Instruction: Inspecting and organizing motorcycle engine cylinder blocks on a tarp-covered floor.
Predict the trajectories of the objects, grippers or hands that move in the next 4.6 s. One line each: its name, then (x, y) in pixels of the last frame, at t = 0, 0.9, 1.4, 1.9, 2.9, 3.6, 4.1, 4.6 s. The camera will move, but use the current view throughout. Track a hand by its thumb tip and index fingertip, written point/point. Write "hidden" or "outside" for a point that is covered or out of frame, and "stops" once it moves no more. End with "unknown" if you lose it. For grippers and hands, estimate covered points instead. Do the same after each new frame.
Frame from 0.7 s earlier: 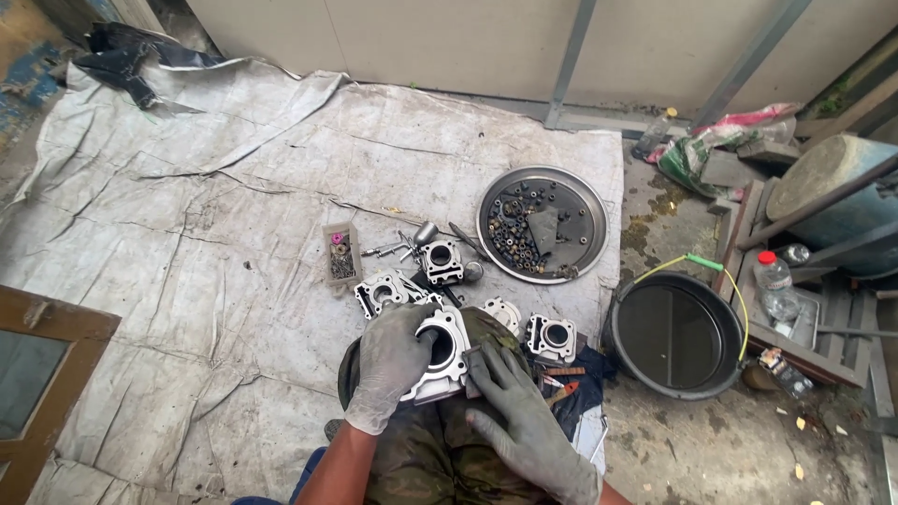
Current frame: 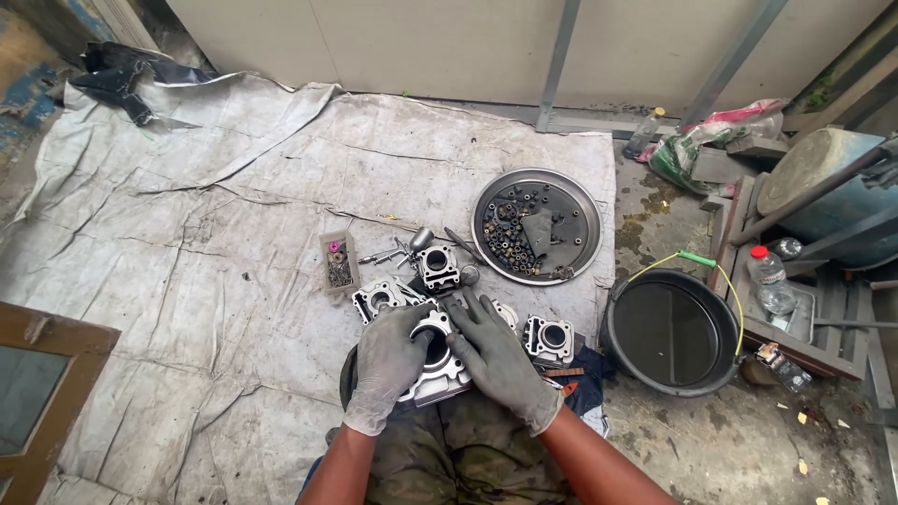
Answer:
silver finned cylinder block: (435, 355) (433, 356) (435, 357) (432, 356) (433, 355) (450, 355) (458, 368) (455, 370)
dark gray sanding pad: (456, 309) (455, 318) (457, 314) (453, 309) (458, 329) hidden hidden hidden
left hand: (428, 335)/(430, 310) (430, 332)/(426, 307) (430, 334)/(430, 306) (423, 334)/(427, 305) (426, 329)/(422, 303) (428, 346)/(432, 312) (435, 366)/(446, 319) (435, 367)/(390, 325)
right hand: (450, 341)/(445, 306) (445, 352)/(446, 304) (448, 348)/(449, 304) (443, 344)/(444, 301) (447, 357)/(450, 316) (484, 348)/(473, 327) (491, 361)/(481, 340) (504, 361)/(497, 346)

